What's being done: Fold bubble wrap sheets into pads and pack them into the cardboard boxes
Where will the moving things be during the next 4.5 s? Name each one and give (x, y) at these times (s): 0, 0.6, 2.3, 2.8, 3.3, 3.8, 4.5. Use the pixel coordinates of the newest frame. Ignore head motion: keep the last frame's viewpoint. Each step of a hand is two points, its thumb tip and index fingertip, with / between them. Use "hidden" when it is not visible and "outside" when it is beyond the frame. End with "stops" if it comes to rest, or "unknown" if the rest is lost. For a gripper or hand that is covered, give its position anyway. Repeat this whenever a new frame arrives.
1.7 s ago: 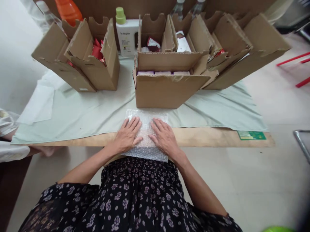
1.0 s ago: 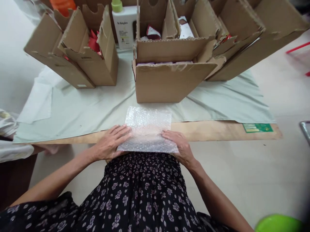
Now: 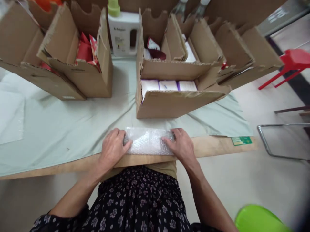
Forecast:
bubble wrap sheet: (148, 141) (155, 149) (169, 85) (125, 46) stops
cardboard box with purple-white packs: (172, 92) (172, 92) (172, 92) (175, 93) (125, 106) (135, 121) (110, 109)
left hand: (127, 139)/(125, 136) (134, 144)/(130, 132) (159, 64)/(157, 49) (159, 109)/(146, 88) (112, 137)/(85, 118) (126, 157)/(107, 141) (135, 157)/(109, 140)
right hand: (164, 135)/(169, 132) (184, 147)/(185, 135) (205, 82)/(197, 89) (200, 102)/(196, 93) (164, 121)/(161, 99) (165, 120)/(160, 97) (134, 85)/(136, 63)

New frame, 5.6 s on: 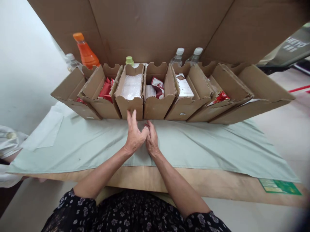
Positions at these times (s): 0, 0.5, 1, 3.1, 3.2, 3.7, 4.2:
cardboard box with red snack bags: (103, 93) (103, 93) (100, 97) (164, 125) stops
bubble wrap sheet: (45, 131) (45, 131) (45, 131) (44, 128) (43, 127) (40, 151) (140, 187)
left hand: (146, 128)/(135, 110) (119, 144)/(122, 138) (96, 135)/(95, 130) (45, 132)/(40, 132) (45, 132)/(39, 131) (29, 153)/(38, 152) (127, 185)/(124, 183)
right hand: (145, 127)/(145, 120) (132, 128)/(128, 121) (104, 110)/(103, 112) unknown

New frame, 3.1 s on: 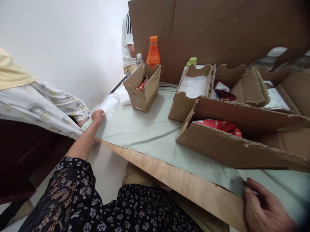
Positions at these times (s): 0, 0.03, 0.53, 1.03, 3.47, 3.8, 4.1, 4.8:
bubble wrap sheet: (107, 108) (106, 108) (111, 123) (188, 188) (195, 173) (195, 173) (203, 177) (194, 182)
left hand: (106, 112)/(103, 111) (106, 111)/(102, 110) (105, 121)/(108, 123) (176, 180)/(169, 177) (166, 155)/(167, 151) (171, 157)/(174, 156) (176, 156)/(178, 159) (166, 170)/(173, 157)

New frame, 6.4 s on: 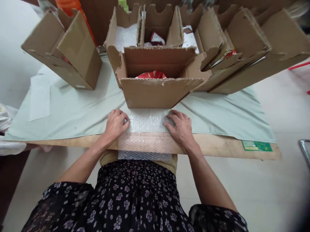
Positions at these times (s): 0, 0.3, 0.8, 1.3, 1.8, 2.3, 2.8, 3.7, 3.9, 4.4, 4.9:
bubble wrap sheet: (146, 134) (148, 136) (148, 133) (150, 134) (151, 134) (150, 129) (150, 130) (150, 145) (150, 133) (150, 133) (148, 135)
left hand: (126, 121)/(126, 120) (127, 121)/(127, 119) (125, 116)/(126, 110) (137, 140)/(140, 127) (128, 149)/(135, 139) (127, 131)/(127, 133) (127, 130)/(126, 132) (145, 146)/(152, 136) (141, 144)/(144, 127) (140, 140)/(143, 137) (142, 151)/(144, 143)
right hand: (166, 122)/(167, 118) (170, 122)/(170, 123) (171, 120)/(175, 111) (168, 140)/(169, 129) (174, 150)/(167, 147) (169, 125)/(172, 128) (168, 129)/(169, 128) (157, 163)/(152, 159) (165, 149)/(158, 136) (154, 151)/(151, 143) (153, 149)/(151, 144)

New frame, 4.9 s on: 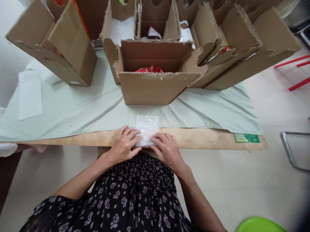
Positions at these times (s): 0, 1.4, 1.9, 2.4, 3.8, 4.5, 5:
cardboard box with red snack bags: (155, 74) (155, 74) (155, 67) (153, 60) (129, 100) (96, 98) (101, 83)
bubble wrap sheet: (147, 131) (163, 136) (172, 45) (93, 99) stops
left hand: (141, 146)/(143, 139) (156, 133)/(160, 122) (136, 87)/(146, 84) (133, 86)/(127, 57) (112, 125)/(100, 111) (81, 114)/(64, 103) (83, 111)/(83, 92)
right hand: (152, 144)/(150, 139) (175, 131)/(171, 133) (179, 63)/(185, 66) unknown

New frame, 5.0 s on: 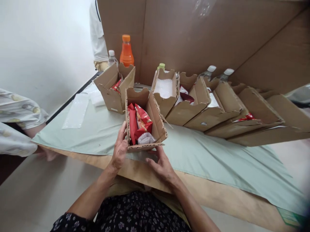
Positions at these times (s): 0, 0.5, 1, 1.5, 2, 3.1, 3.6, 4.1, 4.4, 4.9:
cardboard box with red snack bags: (143, 121) (135, 114) (135, 100) (138, 96) (139, 91) (142, 85) stops
cardboard box with flat snack packets: (115, 88) (115, 88) (115, 88) (115, 88) (115, 88) (117, 111) (120, 119) (167, 121) stops
bubble wrap sheet: (76, 111) (76, 111) (76, 111) (76, 111) (76, 111) (76, 111) (76, 111) (76, 111) (76, 111) (89, 136)
left hand: (126, 141)/(125, 123) (129, 137)/(126, 133) (130, 121)/(127, 118) (127, 113)/(126, 110) (132, 106)/(128, 107) (145, 123)/(145, 127) (88, 102)/(101, 107) (128, 117)/(136, 114) (89, 119)/(83, 112) (97, 141)/(94, 145)
right hand: (146, 158)/(149, 142) (142, 146)/(147, 130) (143, 143)/(142, 130) (142, 144)/(143, 129) (142, 144)/(141, 131) (155, 137)/(152, 132) (132, 151)/(143, 130) (173, 140)/(179, 131) (178, 155)/(180, 148) (178, 157)/(176, 152)

